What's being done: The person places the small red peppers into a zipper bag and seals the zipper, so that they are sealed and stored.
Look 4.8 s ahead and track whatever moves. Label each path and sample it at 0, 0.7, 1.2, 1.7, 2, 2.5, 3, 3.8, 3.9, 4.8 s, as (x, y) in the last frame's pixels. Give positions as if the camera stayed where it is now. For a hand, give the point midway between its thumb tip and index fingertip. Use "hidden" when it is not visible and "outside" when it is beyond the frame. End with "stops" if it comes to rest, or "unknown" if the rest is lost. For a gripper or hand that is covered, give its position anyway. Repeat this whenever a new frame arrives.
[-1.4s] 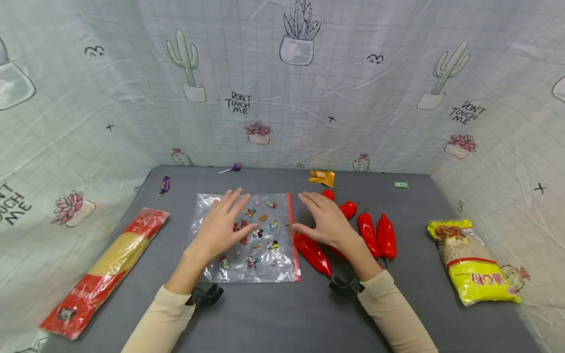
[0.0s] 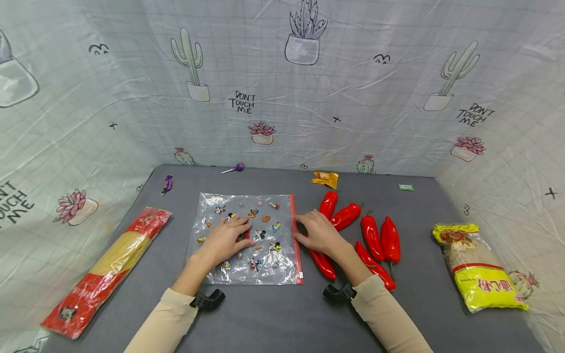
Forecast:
left hand: (251, 234) (250, 231) (248, 229) (245, 224) stops
right hand: (292, 227) (289, 227) (289, 226) (288, 225) (289, 221) (293, 212) (293, 224) (292, 221) (294, 220) (310, 209)

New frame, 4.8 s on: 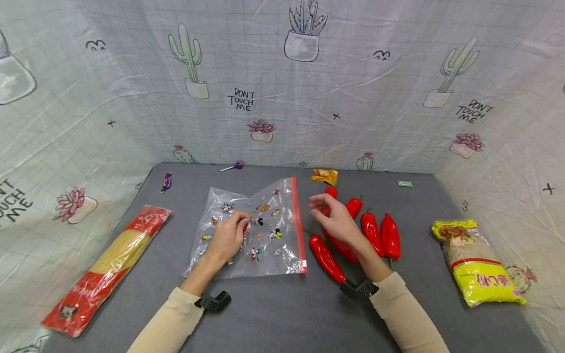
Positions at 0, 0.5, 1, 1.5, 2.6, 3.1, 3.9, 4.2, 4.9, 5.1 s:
small red pepper: (330, 196) (328, 204) (324, 205) (318, 210) (266, 233) stops
small red pepper: (352, 208) (352, 208) (352, 208) (352, 208) (352, 208) (345, 213) (337, 204) (323, 206) (278, 217) (276, 220)
right hand: (310, 206) (330, 192) (330, 199) (324, 208) (303, 218) (346, 202) (349, 206) (334, 208) (295, 216) (296, 217)

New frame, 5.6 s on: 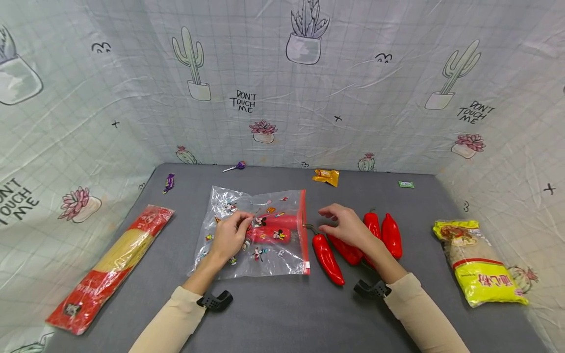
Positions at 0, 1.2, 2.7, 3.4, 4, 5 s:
small red pepper: (347, 250) (342, 239) (278, 211) stops
small red pepper: (328, 260) (328, 260) (328, 260) (330, 263) (337, 254) (313, 231)
right hand: (318, 222) (349, 249) (301, 210) (313, 237) (327, 226) (325, 222)

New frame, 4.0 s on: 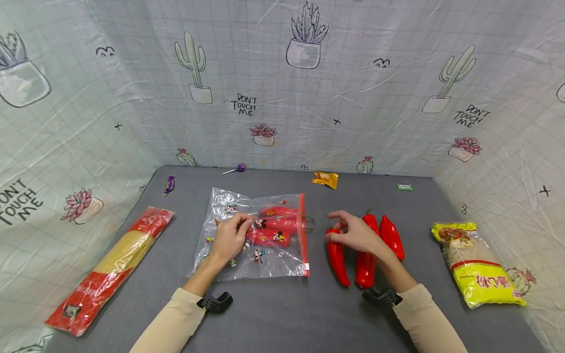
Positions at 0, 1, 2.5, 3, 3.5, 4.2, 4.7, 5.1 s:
small red pepper: (336, 255) (313, 232) (266, 253) stops
small red pepper: (392, 236) (392, 236) (392, 236) (392, 235) (390, 223) (332, 223) (301, 224) (278, 226)
right hand: (327, 227) (324, 223) (367, 229) (395, 243) (396, 232) (340, 226) (309, 224) (297, 222)

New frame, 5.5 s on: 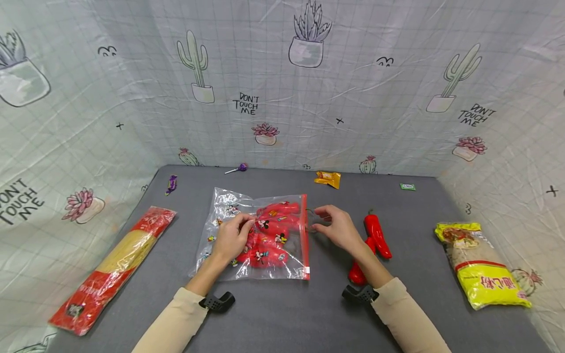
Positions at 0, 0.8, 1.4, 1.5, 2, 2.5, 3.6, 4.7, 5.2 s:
small red pepper: (377, 235) (377, 235) (383, 233) (382, 228) (353, 212) (324, 220) (285, 231) stops
right hand: (312, 219) (364, 210) (378, 207) (382, 201) (366, 198) (336, 215) (296, 233) (357, 244) (366, 259)

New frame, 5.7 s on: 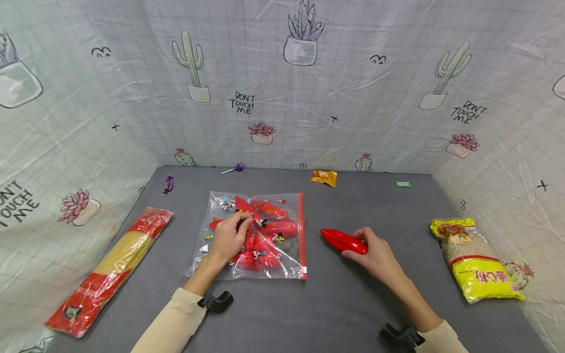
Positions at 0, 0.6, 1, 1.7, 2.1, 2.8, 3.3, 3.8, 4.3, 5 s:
clear zipper bag with cartoon prints: (252, 235) (252, 236) (251, 236) (251, 236) (252, 236) (253, 237) (252, 238) (257, 232) (284, 207) (296, 230)
small red pepper: (344, 241) (302, 239) (282, 241) (278, 242) (278, 242) (278, 242) (278, 242) hidden hidden hidden
left hand: (249, 219) (250, 219) (250, 219) (249, 219) (250, 219) (262, 226) (295, 276) (289, 257) (242, 198) (232, 186)
right hand: (347, 246) (309, 239) (296, 241) (306, 215) (307, 201) (297, 201) (297, 201) (311, 200) (348, 182) (360, 183)

